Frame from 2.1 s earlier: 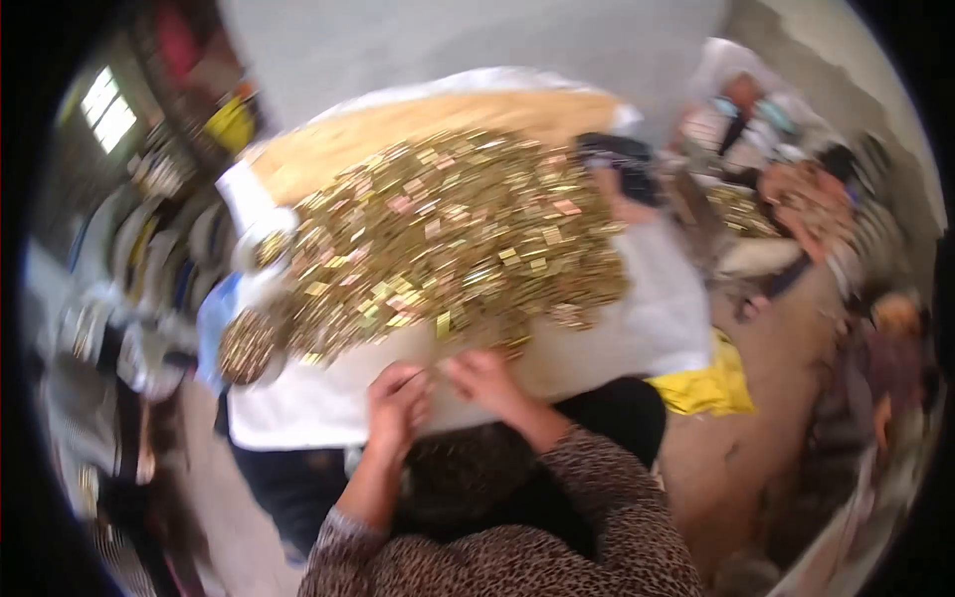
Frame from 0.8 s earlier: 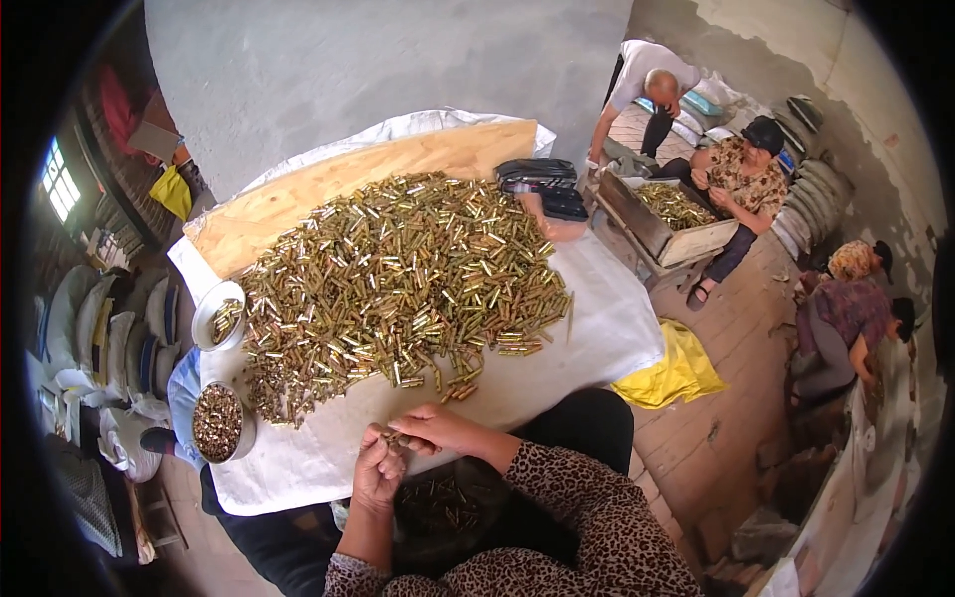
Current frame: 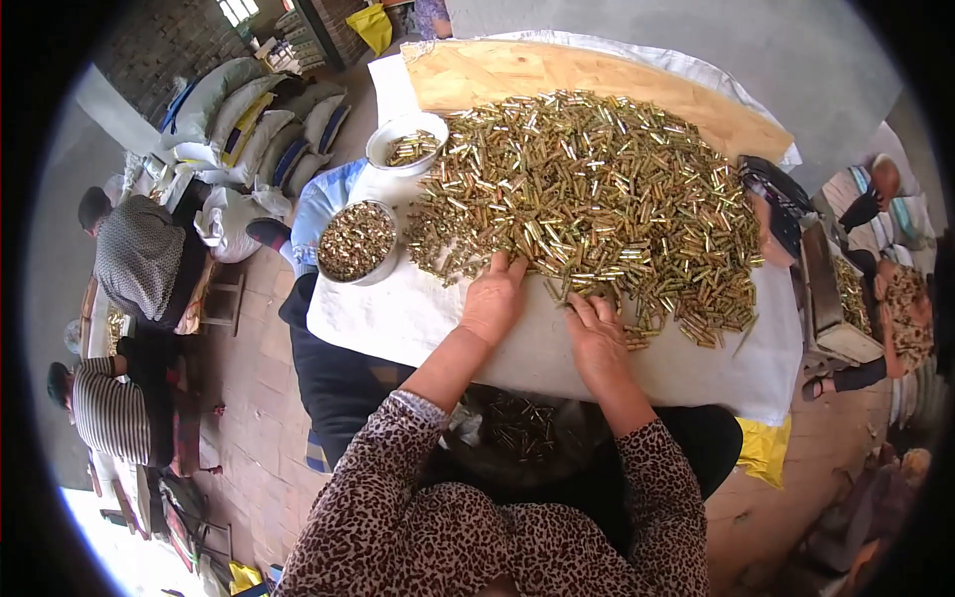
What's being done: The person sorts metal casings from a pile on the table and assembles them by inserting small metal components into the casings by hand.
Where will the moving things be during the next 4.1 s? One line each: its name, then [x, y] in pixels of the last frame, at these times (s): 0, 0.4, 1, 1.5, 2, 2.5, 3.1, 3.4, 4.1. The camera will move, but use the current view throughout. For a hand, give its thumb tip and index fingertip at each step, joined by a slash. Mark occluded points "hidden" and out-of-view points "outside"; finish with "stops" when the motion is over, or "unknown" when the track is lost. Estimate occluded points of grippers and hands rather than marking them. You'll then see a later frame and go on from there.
brass casing: hidden [587, 322] [584, 359] [592, 342] [589, 341] [583, 345] [567, 354] [557, 366] [580, 329]
left hand: [514, 283]/[521, 264] [526, 326]/[537, 309] [552, 392]/[557, 379] [524, 408]/[524, 401] [528, 411]/[532, 400] [529, 437]/[537, 423] [553, 365]/[562, 350] [548, 351]/[553, 339] [520, 317]/[517, 311]
right hand: [577, 326]/[573, 309] [591, 331]/[592, 322] [582, 366]/[594, 360] [590, 349]/[601, 349] [590, 346]/[600, 347] [584, 350]/[596, 345] [569, 361]/[559, 352] [565, 370]/[561, 363] [583, 331]/[578, 332]

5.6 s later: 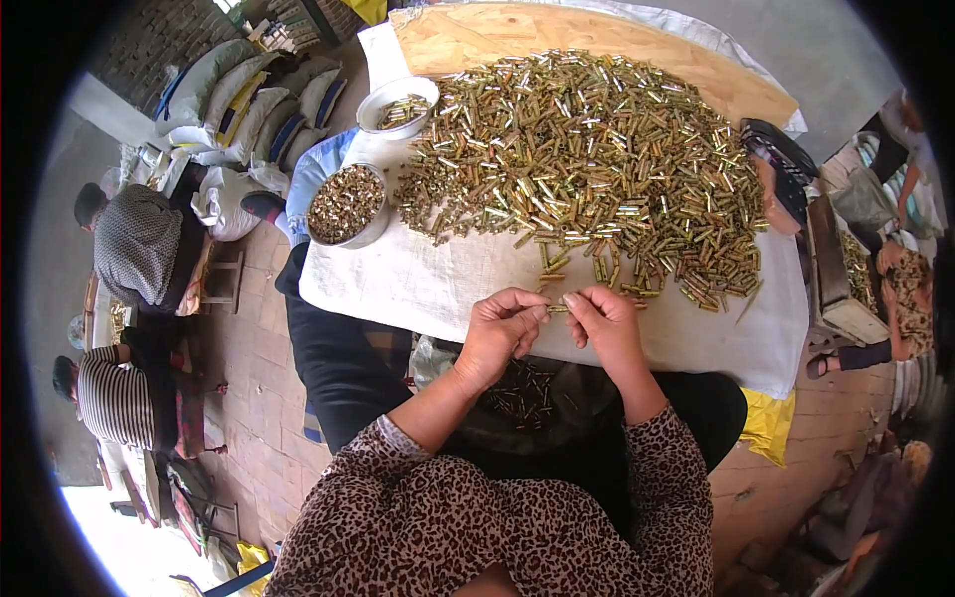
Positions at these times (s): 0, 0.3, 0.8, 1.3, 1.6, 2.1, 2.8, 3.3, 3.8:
brass casing: [552, 276] [552, 276] [552, 276] [552, 276] [552, 276] [552, 276] [554, 277] [550, 318] [529, 357]
brass casing: [557, 309] [548, 326] [536, 331] [537, 320] [532, 324] [529, 338] hidden hidden hidden
left hand: [541, 309]/[546, 302] [536, 327]/[538, 321] [524, 331]/[521, 327] [521, 315]/[521, 313] [515, 316]/[522, 316] [513, 333]/[519, 331] [540, 301]/[538, 294] [527, 322]/[523, 317] [514, 353]/[517, 349]
right hand: [572, 295]/[570, 312] [562, 307]/[560, 320] [541, 318]/[543, 330] [548, 306]/[546, 323] [545, 310]/[544, 328] [541, 326]/[536, 341] [565, 282]/[570, 275] [552, 314]/[554, 304] [551, 346]/[548, 361]

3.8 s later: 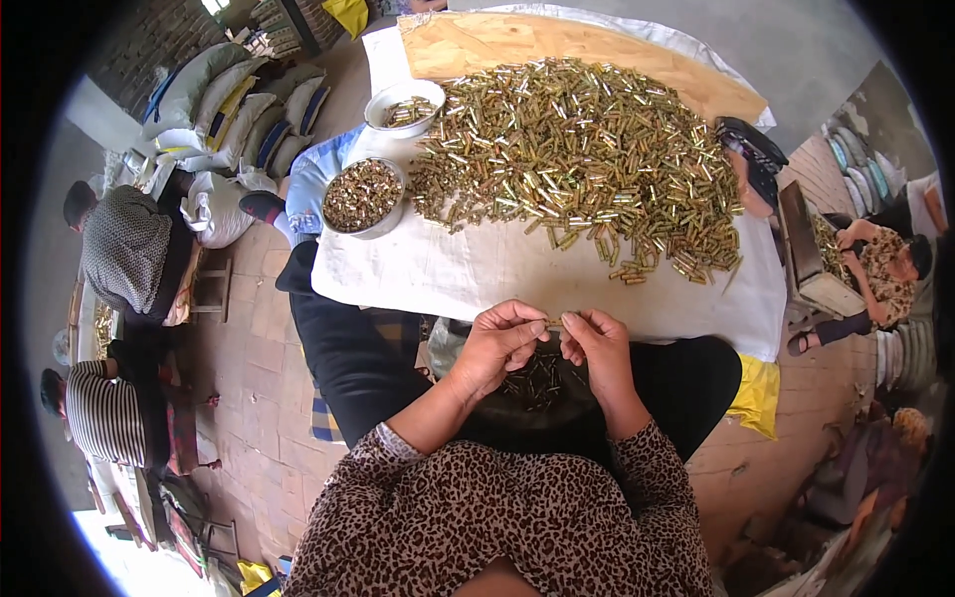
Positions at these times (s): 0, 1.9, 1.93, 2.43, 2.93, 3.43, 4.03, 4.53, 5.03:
brass casing: [554, 324] [528, 298] [527, 301] hidden hidden hidden hidden hidden hidden
left hand: [538, 322]/[540, 318] [517, 297]/[519, 294] [516, 300]/[518, 298] [475, 178]/[458, 160] [528, 244]/[521, 217] [501, 244]/[504, 226] [490, 211]/[489, 194] [498, 260]/[507, 248] [526, 250]/[528, 245]
right hand: [570, 315]/[567, 329] [539, 285]/[534, 301] [537, 289]/[533, 305] [577, 250]/[572, 236] [581, 274]/[584, 273] [578, 274]/[589, 266] [574, 284]/[580, 277] [561, 278]/[566, 276] [566, 270]/[571, 269]

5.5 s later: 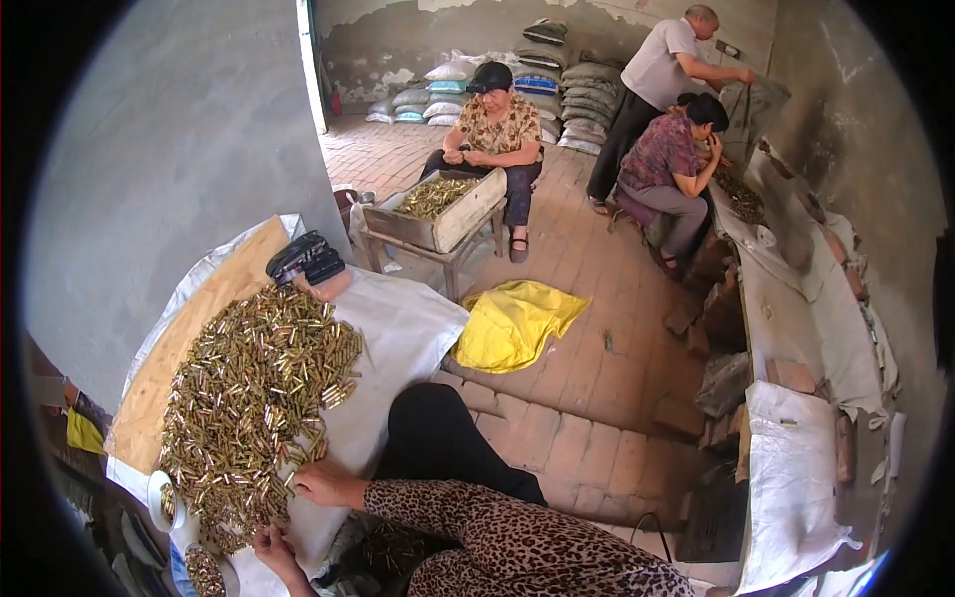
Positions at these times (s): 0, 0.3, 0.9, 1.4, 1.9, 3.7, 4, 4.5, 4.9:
left hand: [272, 522]/[277, 532] [279, 533]/[283, 546] [281, 534]/[284, 544] [284, 535]/[289, 544] [285, 537]/[290, 544] [340, 557]/[346, 559] [350, 556]/[348, 549] [341, 574]/[342, 569] [342, 575]/[340, 567]
right hand: [301, 487]/[307, 485] [301, 488]/[306, 485] [301, 487]/[308, 484] [304, 488]/[309, 484] [303, 486]/[307, 482] [309, 458]/[309, 452] [308, 464]/[304, 450] [318, 454]/[319, 448] [320, 460]/[323, 458]

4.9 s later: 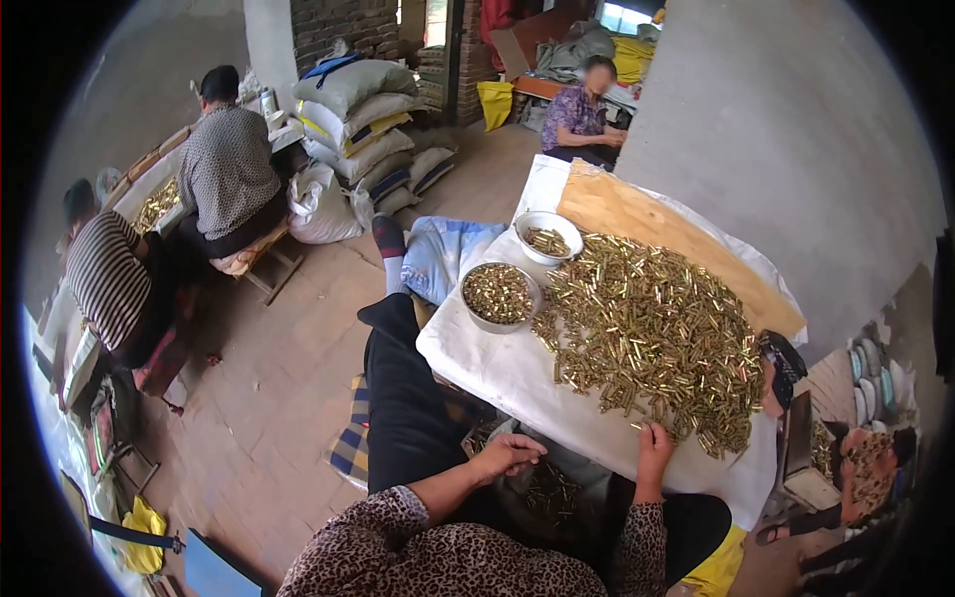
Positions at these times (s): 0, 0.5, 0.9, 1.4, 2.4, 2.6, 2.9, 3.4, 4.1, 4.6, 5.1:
brass casing: hidden [619, 431] [607, 442] [602, 446] [595, 452] [597, 450] [598, 457] [587, 451] hidden hidden hidden
brass casing: hidden hidden hidden hidden hidden hidden hidden hidden hidden [630, 413] [611, 443]
left hand: [536, 453]/[545, 451] [594, 419]/[599, 418] [593, 436]/[597, 434] [589, 441]/[591, 439] [587, 445]/[589, 443] [586, 443]/[587, 442] [591, 449]/[591, 448] [581, 444]/[581, 443] [595, 414]/[593, 408] [598, 403]/[600, 399] [600, 438]/[603, 435]
right hand: [645, 425]/[645, 427] [630, 434]/[621, 438] [619, 442]/[608, 451] [616, 443]/[606, 460] [607, 443]/[597, 456] [606, 439]/[597, 455] [608, 449]/[599, 465] [602, 446]/[589, 459] [621, 417]/[634, 414] [627, 416]/[637, 414] [618, 449]/[613, 449]

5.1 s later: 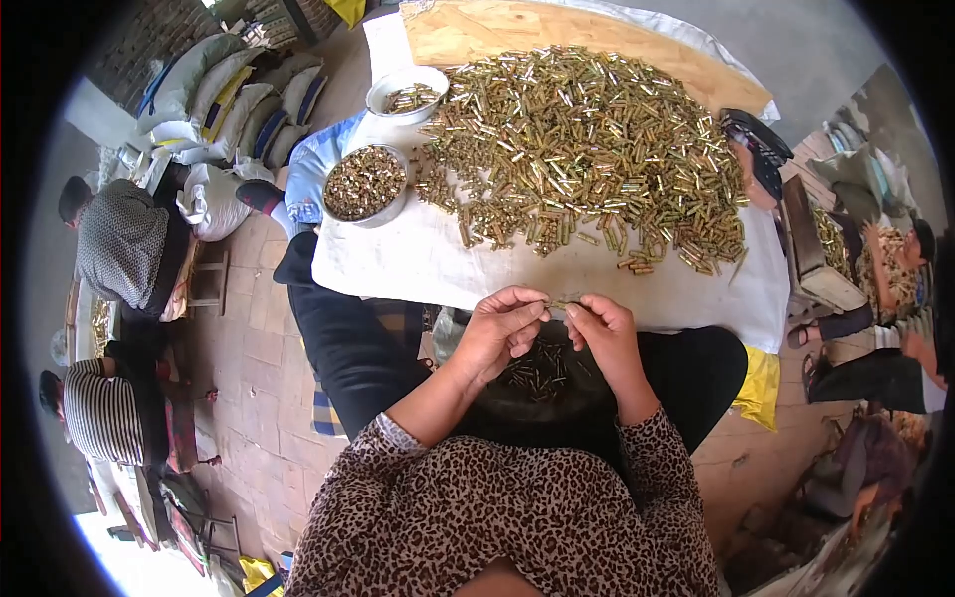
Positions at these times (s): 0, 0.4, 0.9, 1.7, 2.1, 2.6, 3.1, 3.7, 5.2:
brass casing: hidden hidden hidden hidden [600, 258] [566, 301] [563, 308] [560, 315] hidden
left hand: [539, 305]/[543, 299] [536, 309]/[542, 304] [539, 313]/[545, 311] [542, 312]/[549, 303] [532, 252]/[530, 243] [551, 308]/[550, 300] [545, 308]/[555, 300] [544, 316]/[548, 310] [519, 258]/[517, 254]
right hand: [571, 309]/[567, 308] [569, 313]/[562, 318] [571, 316]/[567, 324] [583, 262]/[588, 258] [591, 259]/[597, 252] [580, 296]/[576, 303] [576, 301]/[578, 316] [575, 307]/[575, 323] [575, 249]/[585, 243]

